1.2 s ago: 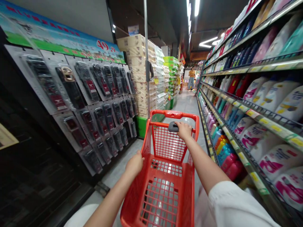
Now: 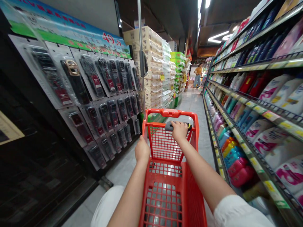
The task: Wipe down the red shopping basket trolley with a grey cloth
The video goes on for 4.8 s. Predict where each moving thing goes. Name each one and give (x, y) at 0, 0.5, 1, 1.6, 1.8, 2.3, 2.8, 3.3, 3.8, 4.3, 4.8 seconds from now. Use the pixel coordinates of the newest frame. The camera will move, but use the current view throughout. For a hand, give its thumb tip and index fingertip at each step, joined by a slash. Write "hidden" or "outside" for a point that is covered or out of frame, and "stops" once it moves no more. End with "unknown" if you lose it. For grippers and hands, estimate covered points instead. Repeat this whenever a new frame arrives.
red shopping basket trolley: (167, 170) (165, 169) (166, 166) (167, 159) (167, 156) (166, 157) (165, 158) (154, 165) (144, 170) (137, 171) (136, 164)
grey and yellow cloth: (175, 127) (165, 127) (185, 114) (190, 140) (192, 123) (182, 110) (150, 111) (133, 130) (130, 132) (132, 121) (120, 117)
left hand: (145, 141)/(145, 139) (141, 143)/(140, 139) (142, 141)/(141, 137) (146, 124)/(143, 126) (145, 126)/(144, 127) (145, 127)/(144, 128) (144, 129)/(143, 130) (127, 135)/(126, 136) (111, 140)/(110, 141) (102, 144)/(101, 146) (102, 144)/(102, 145)
right hand: (175, 126)/(172, 123) (164, 127)/(160, 122) (189, 118)/(183, 111) (194, 145)/(187, 139) (196, 127)/(188, 122) (179, 112)/(177, 108) (146, 113)/(142, 110) (137, 130)/(130, 127) (134, 133)/(125, 130) (139, 122)/(129, 117) (120, 122)/(112, 119)

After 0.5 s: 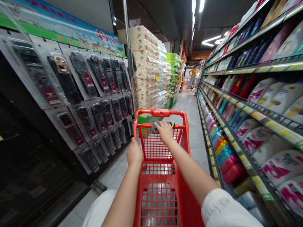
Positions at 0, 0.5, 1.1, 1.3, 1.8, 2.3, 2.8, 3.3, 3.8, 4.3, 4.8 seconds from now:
red shopping basket trolley: (161, 170) (162, 167) (163, 160) (163, 157) (161, 158) (160, 159) (149, 166) (139, 172) (132, 174) (130, 167) (130, 174)
grey and yellow cloth: (160, 127) (180, 115) (185, 140) (186, 124) (177, 111) (145, 112) (127, 131) (124, 134) (126, 122) (113, 118) (135, 113)
left hand: (136, 145)/(135, 140) (137, 143)/(136, 138) (141, 125)/(138, 127) (141, 127)/(139, 128) (140, 128)/(139, 129) (139, 130)/(138, 131) (121, 137)/(120, 137) (104, 143)/(103, 143) (94, 147)/(93, 148) (95, 147)/(94, 148) (92, 147)/(91, 148)
right hand: (159, 128)/(156, 123) (184, 118)/(178, 111) (189, 145)/(182, 139) (190, 127)/(183, 122) (174, 112)/(173, 109) (141, 114)/(136, 111) (132, 131)/(125, 128) (129, 134)/(119, 131) (134, 123)/(123, 118) (113, 123)/(105, 120) (142, 118)/(134, 111)

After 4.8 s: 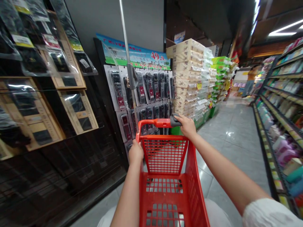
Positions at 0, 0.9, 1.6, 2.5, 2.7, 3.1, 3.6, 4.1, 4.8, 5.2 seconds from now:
red shopping basket trolley: (167, 180) (166, 175) (164, 177) (162, 179) (163, 180) (164, 181) (163, 185) (163, 186) (161, 183) (160, 179)
grey and yellow cloth: (176, 120) (144, 126) (169, 124) (181, 127) (185, 145) (184, 135) (172, 139) (161, 139) (145, 122) (136, 128)
left hand: (140, 143)/(139, 143) (139, 144)/(139, 145) (138, 143)/(137, 144) (134, 144)/(132, 145) (135, 143)/(134, 144) (136, 143)/(135, 143) (135, 143)/(136, 141) (134, 143)/(136, 142) (132, 144)/(134, 141) (131, 144)/(136, 141)
right hand: (182, 125)/(175, 118) (147, 127)/(140, 122) (174, 122)/(168, 123) (186, 129)/(178, 126) (191, 150)/(182, 144) (187, 136)/(182, 135) (172, 145)/(166, 135) (162, 141)/(157, 134) (147, 126)/(144, 119) (135, 133)/(131, 131)

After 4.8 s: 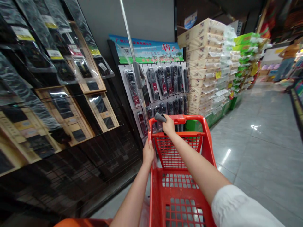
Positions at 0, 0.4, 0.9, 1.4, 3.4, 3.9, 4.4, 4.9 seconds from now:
red shopping basket trolley: (181, 177) (181, 174) (180, 171) (181, 174) (185, 187) (185, 184) (184, 181) (183, 181)
grey and yellow cloth: (161, 118) (153, 124) (145, 69) (145, 115) (166, 155) (158, 146) (159, 151) (159, 153)
left hand: (150, 140)/(152, 136) (150, 139)/(153, 136) (149, 140)/(153, 137) (149, 140)/(153, 137) (151, 139)/(157, 139) stops
right hand: (164, 122)/(160, 115) (152, 128)/(148, 127) (149, 77)/(146, 62) (151, 121)/(141, 113) (165, 154)/(162, 143) (157, 151)/(156, 142) (160, 156)/(158, 148) unknown

